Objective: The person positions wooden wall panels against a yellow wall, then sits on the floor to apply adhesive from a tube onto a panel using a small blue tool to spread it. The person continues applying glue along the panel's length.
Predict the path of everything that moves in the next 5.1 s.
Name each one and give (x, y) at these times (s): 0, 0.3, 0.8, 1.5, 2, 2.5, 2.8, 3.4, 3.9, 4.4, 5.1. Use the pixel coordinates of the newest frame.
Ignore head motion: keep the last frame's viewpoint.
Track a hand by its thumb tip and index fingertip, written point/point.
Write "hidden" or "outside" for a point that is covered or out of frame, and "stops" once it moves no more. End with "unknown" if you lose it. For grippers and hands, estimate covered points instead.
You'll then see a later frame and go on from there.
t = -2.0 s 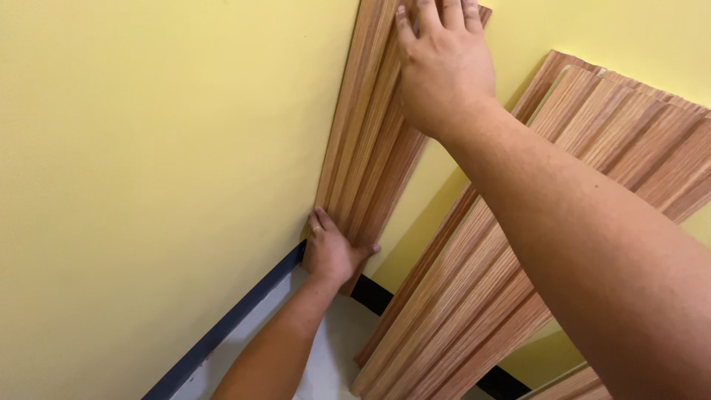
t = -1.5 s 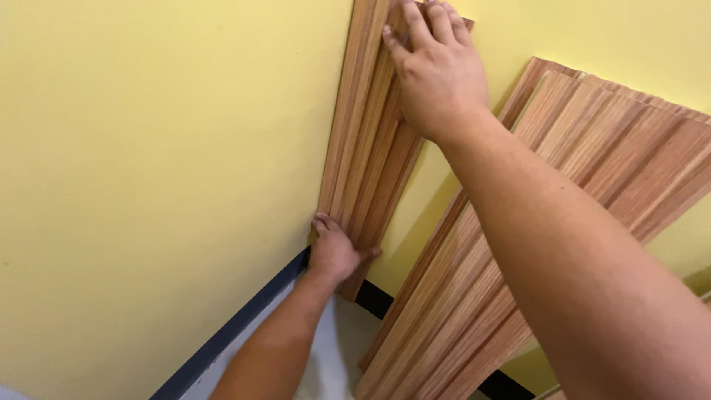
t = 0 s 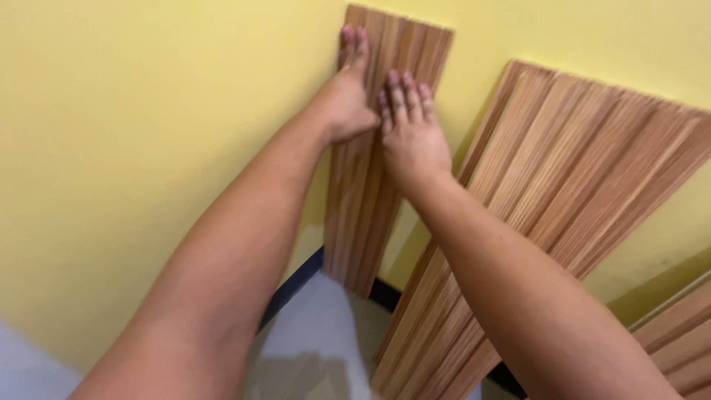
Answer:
fluted wooden wall panel: (372, 164) (371, 179) (373, 164) (390, 159) (391, 148) (391, 155) (386, 160) (366, 145) (377, 145) (371, 151) (367, 162)
left hand: (375, 105)/(352, 19) (402, 87)/(365, 18) (419, 107)/(391, 4) (417, 131)/(396, 28) (417, 112)/(391, 52) (420, 123)/(405, 55) (416, 125)/(398, 40) (385, 263)/(331, 240) (387, 266)/(336, 243) (379, 265)/(323, 242) (363, 244)/(323, 239)
right hand: (392, 134)/(383, 89) (397, 163)/(389, 126) (406, 182)/(406, 160) (372, 250)/(377, 260) (371, 238)/(377, 248) (380, 249)/(381, 255) (385, 220)/(422, 172) (393, 162)/(368, 78) (405, 159)/(363, 75) (403, 155)/(359, 81) (397, 136)/(351, 94)

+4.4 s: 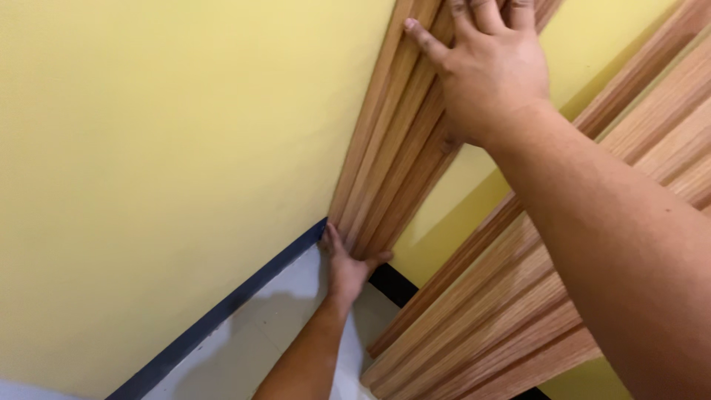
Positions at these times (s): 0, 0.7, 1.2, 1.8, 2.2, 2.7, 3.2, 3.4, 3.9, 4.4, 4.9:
fluted wooden wall panel: (411, 117) (402, 130) (403, 133) (399, 130) (407, 141) stops
fluted wooden wall panel with QR sticker: (539, 261) (539, 261) (539, 261) (539, 261) (539, 261) (539, 261) (539, 261) (539, 261) (539, 261) (549, 273) (557, 278)
stack of fluted wooden panels: (494, 222) (494, 222) (494, 222) (494, 222) (494, 222) (494, 222) (494, 222) (494, 222) (494, 222) (494, 222) (661, 299)
left hand: (387, 252)/(322, 220) (371, 227)/(321, 216) (362, 227)/(325, 226) (376, 209)/(325, 202) (389, 176)/(346, 149) (463, 78)/outside (502, 22)/outside (506, 25)/outside (563, 119)/(503, 48) (575, 249)/(488, 164) (560, 214)/(497, 196)
right hand: (445, 127)/(409, 19) (444, 102)/(395, 36) (449, 98)/(390, 45) (453, 83)/(376, 39) (434, 95)/(391, 37) (459, 213)/(438, 118) (564, 82)/outside (582, 82)/outside (671, 110)/outside outside outside

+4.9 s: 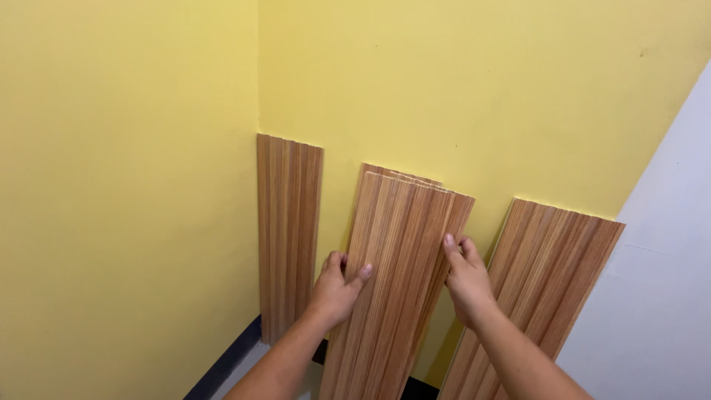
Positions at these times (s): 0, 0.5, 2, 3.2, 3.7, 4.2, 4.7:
fluted wooden wall panel with QR sticker: (386, 300) (353, 299) (425, 331) (447, 379) outside outside (358, 259)
stack of fluted wooden panels: (428, 294) (409, 293) (522, 345) (507, 280) stops
left hand: (369, 262)/(348, 260) (332, 265)/(314, 270) (391, 277)/(397, 305) (417, 328)/(402, 354) outside/(371, 376) outside outside
right hand: (448, 239)/(459, 240) (407, 251)/(427, 251) (542, 319)/(539, 308) (518, 342)/(546, 313) (469, 348)/(481, 341) (453, 351)/(468, 342) (429, 200)/(423, 197)

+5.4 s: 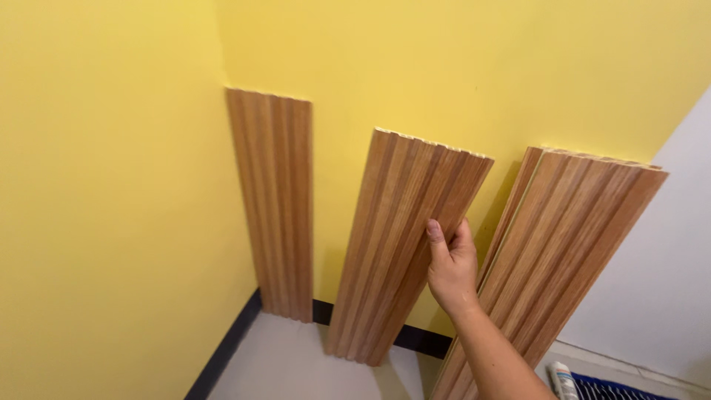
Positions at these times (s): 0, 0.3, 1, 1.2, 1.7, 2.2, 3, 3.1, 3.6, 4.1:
fluted wooden wall panel with QR sticker: (389, 256) (380, 266) (361, 245) (354, 236) (337, 229) (335, 230) (340, 228) (339, 226) (333, 234) (333, 233)
left hand: (294, 382)/(285, 388) (294, 367)/(286, 373) (305, 220)/(285, 202) (303, 165)/(290, 136) (306, 168)/(298, 129) (304, 168)/(297, 129) (303, 170)/(296, 131) (303, 172)/(297, 133) stops
right hand: (431, 222)/(430, 217) (410, 232)/(417, 226) (380, 209)/(390, 206) (371, 202)/(376, 204) (357, 198)/(362, 201) (354, 200)/(372, 212) (357, 200)/(380, 196) (355, 198)/(378, 195) (354, 200)/(374, 198) (355, 199)/(374, 200)

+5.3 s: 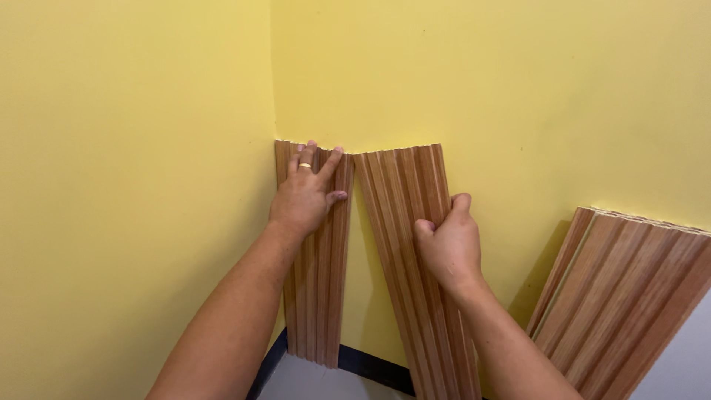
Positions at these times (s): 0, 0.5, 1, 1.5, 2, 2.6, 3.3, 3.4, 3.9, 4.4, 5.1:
fluted wooden wall panel with QR sticker: (420, 283) (412, 301) (434, 329) (445, 342) (439, 334) (441, 324) (439, 331) (436, 335) (452, 337) (448, 343) (415, 287)
left hand: (346, 197)/(340, 147) (346, 195)/(338, 144) (340, 197)/(331, 147) (439, 279)/(379, 230) (339, 199)/(310, 150) (338, 195)/(322, 142) (435, 291)/(405, 248) (417, 293)/(397, 268) (471, 341)/(454, 337) (430, 297)/(414, 283) (381, 266)/(384, 269)
right hand: (427, 221)/(448, 209) (440, 255)/(457, 236) (465, 278)/(480, 252) (475, 282)/(489, 260) (461, 286)/(476, 259) (467, 272)/(479, 254) (466, 281)/(479, 255) (466, 281)/(483, 257) (455, 284)/(463, 251) (494, 250)/(501, 226) outside

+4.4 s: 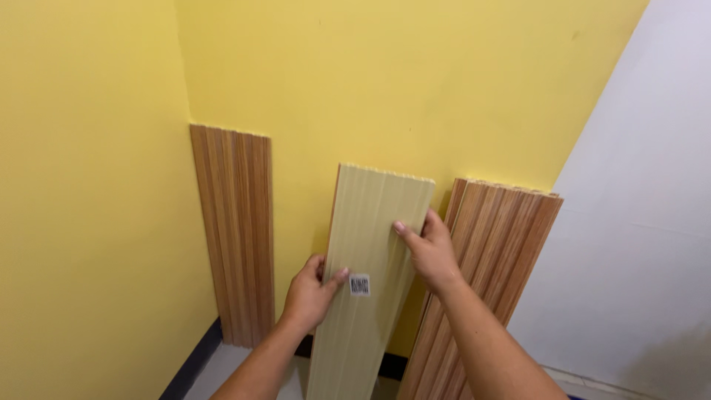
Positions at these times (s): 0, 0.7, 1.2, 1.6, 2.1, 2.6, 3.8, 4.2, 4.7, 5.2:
fluted wooden wall panel with QR sticker: (359, 300) (341, 267) outside outside outside outside outside outside outside outside
white adhesive tube: outside outside outside outside outside (523, 382) outside (380, 365) (395, 387) (385, 374)
left hand: (349, 269)/(337, 261) (309, 250)/(312, 253) (403, 381)/(382, 385) outside outside/(369, 399) outside/(367, 399) outside (364, 358)/(351, 347) (369, 392)/(360, 388) (358, 369)/(345, 365)
right hand: (395, 221)/(403, 203) (498, 370)/(496, 364) (506, 399)/outside outside outside outside outside outside outside outside

